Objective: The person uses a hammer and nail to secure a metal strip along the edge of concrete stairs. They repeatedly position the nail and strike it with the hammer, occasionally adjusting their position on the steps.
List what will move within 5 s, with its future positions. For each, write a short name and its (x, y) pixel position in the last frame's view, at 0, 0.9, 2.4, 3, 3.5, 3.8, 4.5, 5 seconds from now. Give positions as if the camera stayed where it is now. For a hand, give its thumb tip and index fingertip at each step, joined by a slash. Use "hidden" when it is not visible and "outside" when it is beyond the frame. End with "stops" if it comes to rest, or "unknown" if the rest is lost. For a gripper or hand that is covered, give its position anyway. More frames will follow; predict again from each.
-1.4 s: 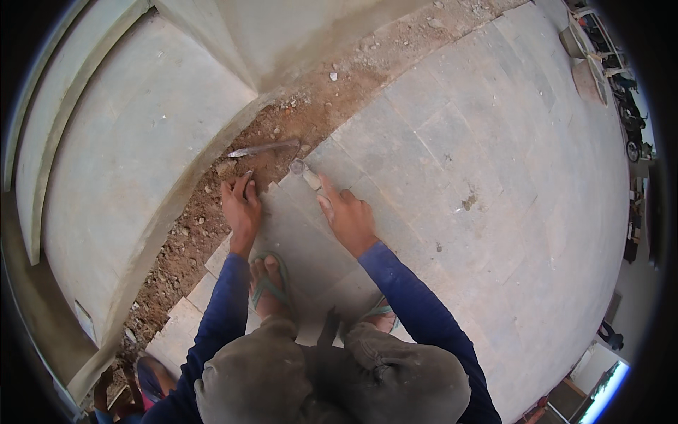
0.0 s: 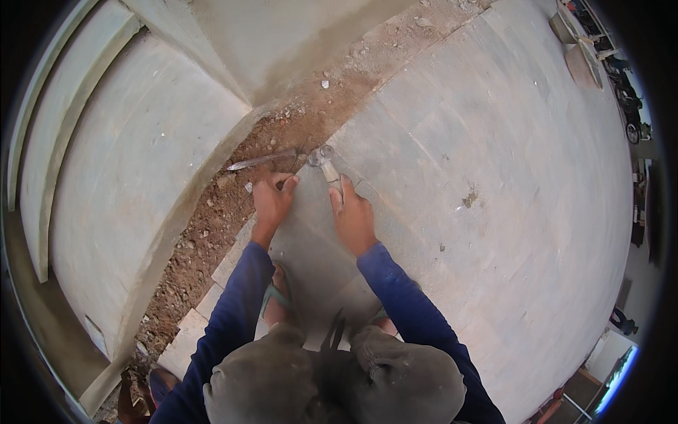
wooden-handled hammer: (331, 174) (338, 176) (304, 202) (305, 202) (383, 185) (413, 178) (202, 126) (182, 96)
small metal nail: (288, 178) (291, 178) hidden hidden hidden hidden (177, 137) (183, 131)
left hand: (294, 179)/(290, 177) (293, 179)/(288, 176) (251, 187)/(249, 182) (257, 191)/(256, 187) (304, 167)/(297, 162) (316, 159)/(311, 150) (185, 144)/(184, 147) (189, 143)/(183, 145)
right hand: (332, 192)/(342, 175) (336, 193)/(346, 177) (314, 221)/(319, 199) (314, 219)/(320, 197) (390, 197)/(400, 194) (417, 188)/(428, 190) (236, 125)/(236, 107) (210, 101)/(202, 83)

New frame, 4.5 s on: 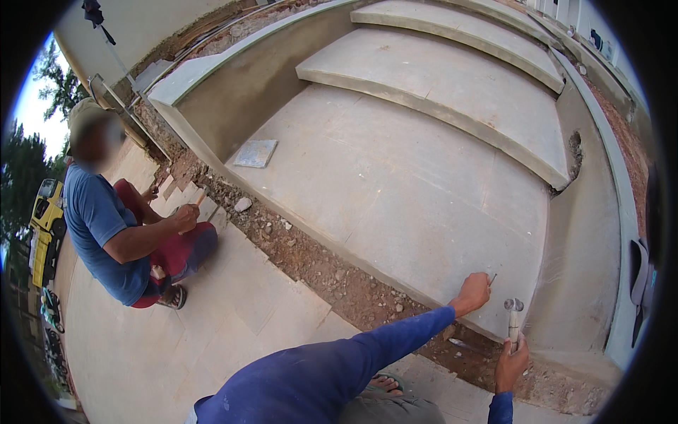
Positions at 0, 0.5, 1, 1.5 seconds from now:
wooden-handled hammer: (514, 326) (527, 287) (524, 313) (524, 313)
steel chisel: (469, 347) (469, 347) (459, 346) (507, 303)
small metal nail: (493, 279) (498, 286) (497, 294) hidden
left hand: (488, 289)/(485, 287) (490, 295)/(487, 288) (493, 306)/(488, 297) (477, 289)/(472, 284)
right hand: (510, 344)/(519, 336) (518, 301)/(530, 290) (450, 351)/(454, 341) (493, 311)/(502, 307)

